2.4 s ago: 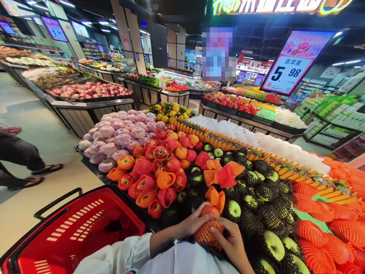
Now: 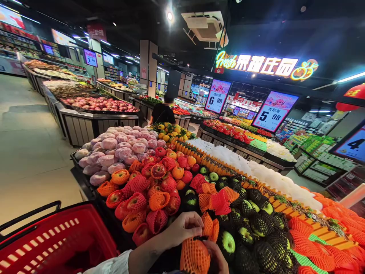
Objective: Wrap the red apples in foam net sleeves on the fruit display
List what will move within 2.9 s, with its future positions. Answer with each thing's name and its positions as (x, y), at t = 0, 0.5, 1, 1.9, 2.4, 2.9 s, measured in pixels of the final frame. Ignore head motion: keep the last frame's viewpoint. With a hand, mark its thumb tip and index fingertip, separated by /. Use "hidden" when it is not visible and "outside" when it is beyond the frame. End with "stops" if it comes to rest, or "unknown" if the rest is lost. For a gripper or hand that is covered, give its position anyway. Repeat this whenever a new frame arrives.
red-yellow apple: (195, 258) (197, 258) (197, 261) (213, 251) (205, 263) (205, 253)
orange foam net sleeve: (194, 256) (197, 258) (197, 257) (210, 249) (202, 262) (201, 253)
left hand: (206, 232)/(200, 228) (202, 271)/(190, 263) (207, 236)/(198, 240) (206, 258)/(207, 231) outside/(214, 242) outside/(205, 235)

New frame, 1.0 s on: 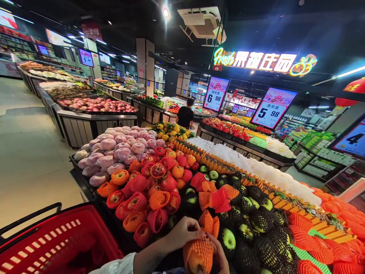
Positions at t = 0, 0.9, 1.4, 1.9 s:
red-yellow apple: (198, 258) (214, 248) (206, 261) (205, 251)
orange foam net sleeve: (198, 254) (210, 246) (202, 259) (201, 251)
left hand: (207, 234)/(198, 238) (206, 255)/(207, 229) outside/(214, 240) outside/(206, 232)
right hand: (205, 271)/(206, 235) (226, 250)/(217, 232) unknown

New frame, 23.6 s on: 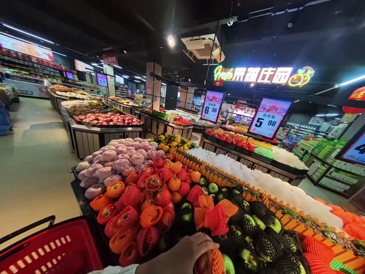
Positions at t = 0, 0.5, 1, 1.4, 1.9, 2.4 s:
dark red apple: (208, 263) (211, 263) (193, 214) (164, 165) (178, 192) (180, 199)
orange foam net sleeve: (214, 262) (212, 262) (193, 214) (165, 164) (179, 192) (180, 199)
left hand: outside/(220, 247) outside/(219, 241) (192, 227)/(194, 195) (169, 169)/(160, 156) (176, 201)/(184, 189) (174, 210)/(186, 199)

